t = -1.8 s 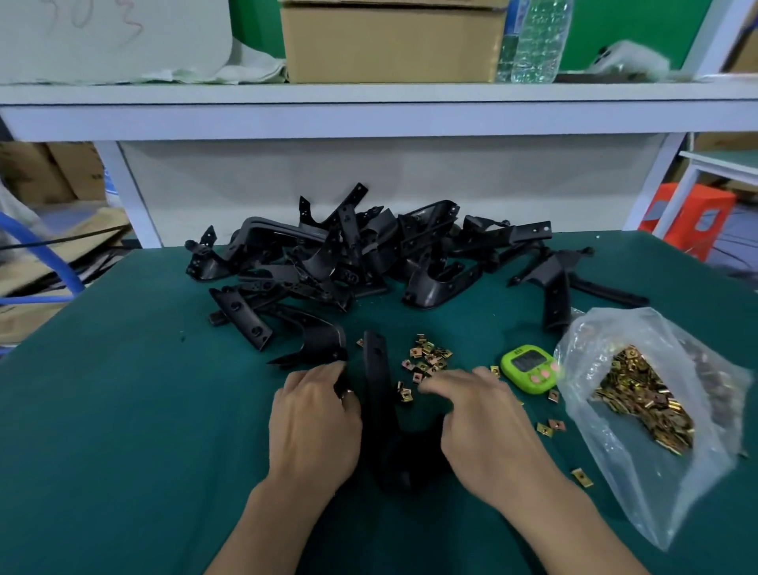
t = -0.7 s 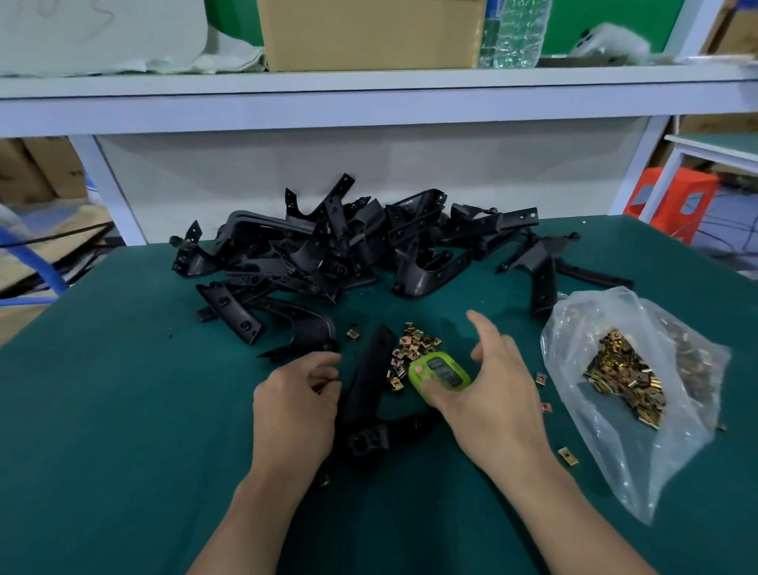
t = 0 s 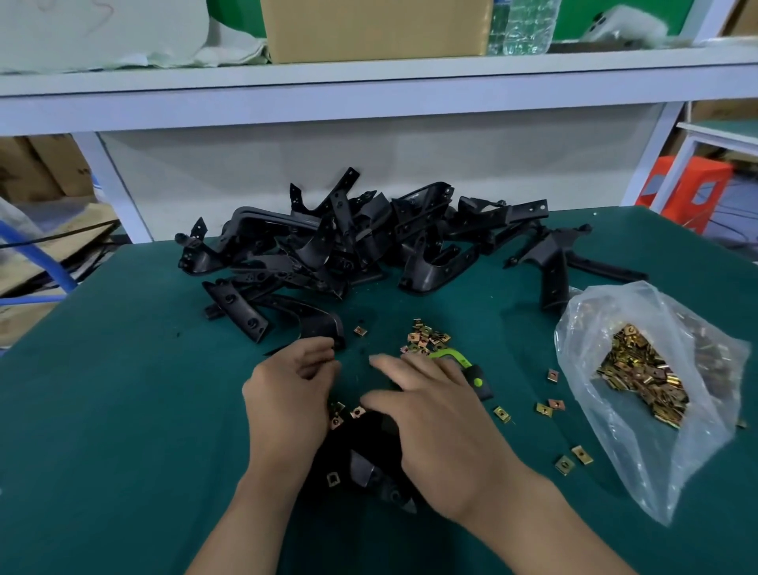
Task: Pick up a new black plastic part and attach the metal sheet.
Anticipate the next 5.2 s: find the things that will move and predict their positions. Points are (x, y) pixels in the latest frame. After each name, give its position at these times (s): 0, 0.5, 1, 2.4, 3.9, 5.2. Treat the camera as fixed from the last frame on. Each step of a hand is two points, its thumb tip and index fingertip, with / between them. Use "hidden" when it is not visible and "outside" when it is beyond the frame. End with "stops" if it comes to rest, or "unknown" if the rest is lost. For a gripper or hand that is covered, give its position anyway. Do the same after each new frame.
black plastic bracket: (377, 456) (413, 380) (411, 394) (403, 398) (413, 401) (444, 364)
brass metal clip: hidden hidden hidden (369, 388) (398, 387) (430, 342)
left hand: (335, 362)/(336, 342) (361, 386)/(365, 372) (365, 413)/(353, 404) (362, 384)/(366, 371) (389, 384)/(377, 357) (396, 372)/(409, 355)
right hand: (409, 431)/(362, 404) (437, 393)/(431, 337) (438, 401)/(431, 348) (425, 414)/(405, 354) (441, 414)/(409, 356) (472, 381)/(461, 341)

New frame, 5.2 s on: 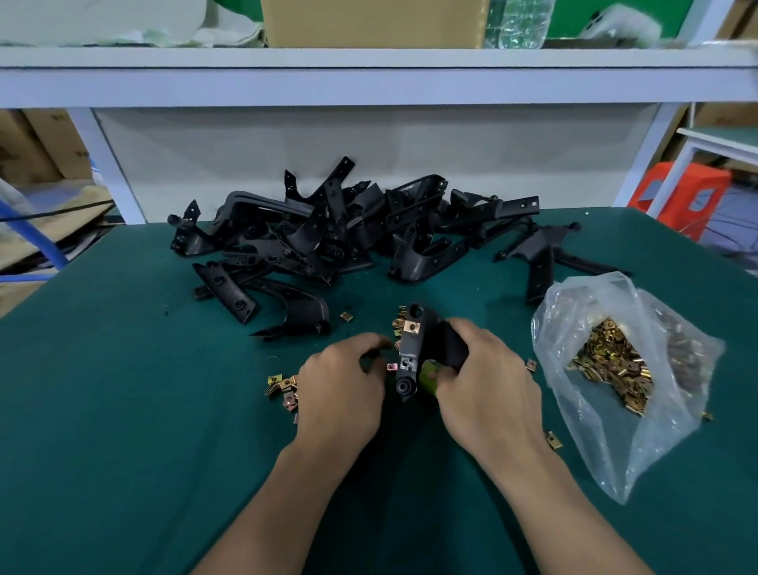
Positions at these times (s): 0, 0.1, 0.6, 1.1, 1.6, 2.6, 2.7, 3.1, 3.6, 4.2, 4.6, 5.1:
black plastic bracket: (422, 347) (422, 347) (424, 347) (421, 349) (417, 352) (507, 366) (515, 375) (494, 382) (437, 344) (395, 367) (413, 354) (410, 360)
brass metal clip: (411, 327) (412, 327) (414, 327) (411, 330) (405, 335) (500, 333) (508, 343) hidden hidden hidden (405, 336) (397, 344)
brass metal clip: hidden hidden hidden hidden hidden (461, 439) (461, 439) (464, 440) (436, 414) (403, 383) (381, 363) (382, 381)
left hand: (377, 356)/(391, 340) (365, 367)/(389, 341) (381, 374)/(393, 362) (386, 377)/(395, 345) (342, 376)/(371, 344) (373, 367)/(380, 346) (373, 368)/(381, 349) (483, 450)/(477, 421) (364, 357)/(371, 357) (366, 361)/(355, 353) (367, 366)/(376, 361) (378, 379)/(384, 377)
right hand: (450, 366)/(442, 328) (449, 365)/(443, 331) (449, 367)/(442, 333) (442, 369)/(440, 335) (440, 370)/(435, 339) (506, 413)/(521, 399) (523, 422)/(531, 419) (498, 428)/(509, 433) (443, 379)/(427, 378) (419, 359)/(417, 318) (445, 345)/(433, 337) (435, 345)/(420, 333)

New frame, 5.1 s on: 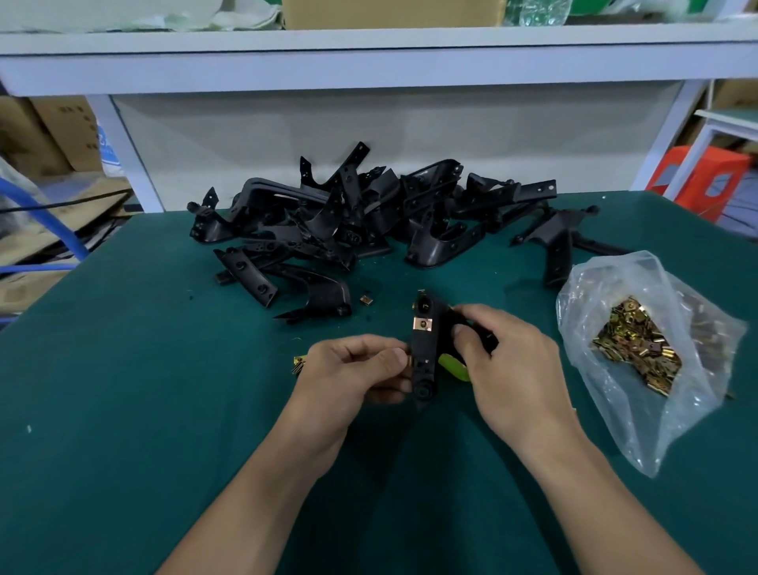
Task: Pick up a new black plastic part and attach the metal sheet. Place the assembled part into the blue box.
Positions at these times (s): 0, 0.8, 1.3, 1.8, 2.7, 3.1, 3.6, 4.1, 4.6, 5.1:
black plastic bracket: (435, 339) (442, 338) (437, 345) (433, 348) (432, 354) (434, 356) (435, 361) (428, 367) (432, 347) (433, 339)
brass metal clip: (422, 324) (431, 322) (425, 328) (421, 330) (420, 337) (422, 339) (419, 344) (412, 352) (421, 336) (421, 329)
left hand: (406, 356)/(412, 354) (412, 357)/(417, 362) (416, 362)/(417, 368) (415, 365)/(422, 370) (413, 369)/(412, 380) (417, 368)/(423, 381) (420, 378)/(421, 390) (415, 400)/(435, 371) (416, 369)/(410, 358) (437, 367)/(405, 297)
right hand: (460, 324)/(444, 313) (465, 326)/(450, 321) (458, 329)/(446, 319) (454, 333)/(438, 331) (454, 336)/(444, 331) (454, 337)/(445, 335) (455, 336)/(450, 335) (441, 349)/(432, 349) (458, 331)/(450, 328) (461, 328)/(450, 325)

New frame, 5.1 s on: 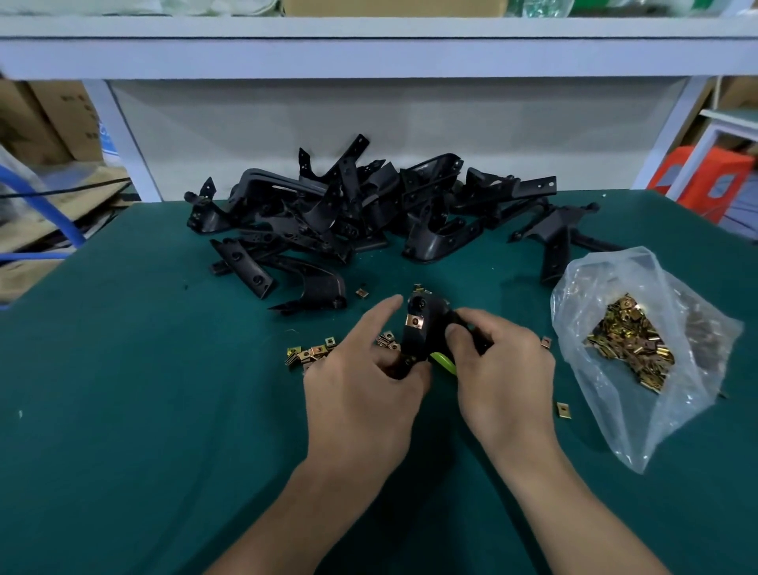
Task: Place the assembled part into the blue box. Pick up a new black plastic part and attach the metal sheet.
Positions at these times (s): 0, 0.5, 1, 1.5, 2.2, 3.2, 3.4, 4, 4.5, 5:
black plastic bracket: (426, 332) (424, 330) (474, 331) outside hidden hidden hidden hidden hidden hidden
black plastic bracket: (319, 287) (319, 287) (319, 287) (319, 287) (319, 287) (319, 287) (319, 287) (319, 284) (365, 268) (402, 277)
brass metal clip: (415, 321) (407, 311) (594, 352) outside hidden hidden hidden hidden hidden hidden
brass metal clip: (409, 362) (398, 349) hidden hidden hidden hidden hidden hidden hidden hidden
left hand: (429, 360)/(399, 289) (411, 348)/(398, 383) (433, 305)/(449, 309) outside outside (625, 417)/(646, 413) (379, 348)/(378, 328) (324, 333)/(325, 328) (310, 312)/(316, 317) (370, 323)/(372, 300)
right hand: (455, 322)/(444, 318) (435, 348)/(431, 305) (511, 394)/(490, 313) outside unknown

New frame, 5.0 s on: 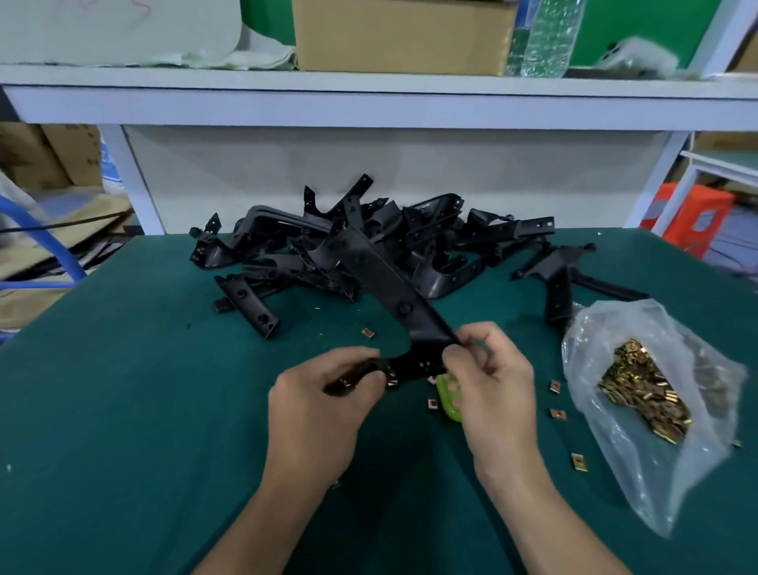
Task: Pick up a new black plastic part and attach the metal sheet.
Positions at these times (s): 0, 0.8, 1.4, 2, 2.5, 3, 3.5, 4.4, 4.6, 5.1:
black plastic bracket: (415, 326) (388, 409) (449, 356) (424, 370) (412, 377) (414, 383) (436, 370) (416, 380) (416, 379) (411, 385)
left hand: (381, 372)/(384, 349) (313, 391)/(338, 388) (358, 394)/(372, 379) (355, 375)/(362, 378) (358, 374)/(374, 372) (366, 374)/(369, 371) (383, 418)/(384, 401) (388, 411)/(394, 411) (366, 379)/(396, 368) (363, 374)/(370, 387)
right hand: (444, 348)/(446, 346) (377, 423)/(377, 367) (469, 402)/(457, 343) (445, 414)/(431, 358) (442, 418)/(425, 364) (459, 413)/(425, 352) (473, 409)/(444, 345) (455, 410)/(428, 351) (456, 409)/(430, 351) (452, 413)/(420, 363)

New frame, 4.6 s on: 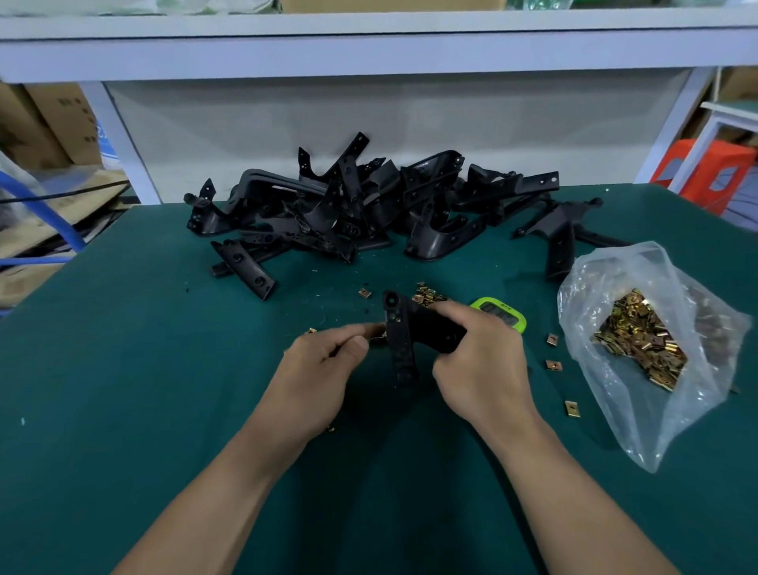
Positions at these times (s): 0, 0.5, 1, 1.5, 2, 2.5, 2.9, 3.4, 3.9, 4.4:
black plastic bracket: (411, 332) (405, 338) (400, 341) (385, 349) (374, 351) (380, 338) (373, 334) (418, 317) (462, 339) (461, 362)
brass metal clip: hidden (371, 336) (369, 336) (356, 337) (349, 337) (347, 326) (350, 332) (404, 298) (451, 313) (446, 327)
left hand: (360, 332)/(389, 319) (356, 327)/(364, 339) (357, 329)/(376, 329) (344, 333)/(352, 334) (336, 333)/(346, 336) (356, 322)/(364, 326) (362, 337)/(352, 374) (361, 319)/(371, 343) (359, 348)/(375, 342) (368, 347)/(382, 341)
right hand: (452, 362)/(426, 306) (447, 365)/(415, 317) (438, 371)/(403, 321) (433, 375)/(396, 319) (430, 375)/(395, 319) (419, 376)/(395, 322) (414, 371)/(389, 310) (446, 352)/(446, 327) (472, 359)/(494, 350) (474, 389)/(500, 382)

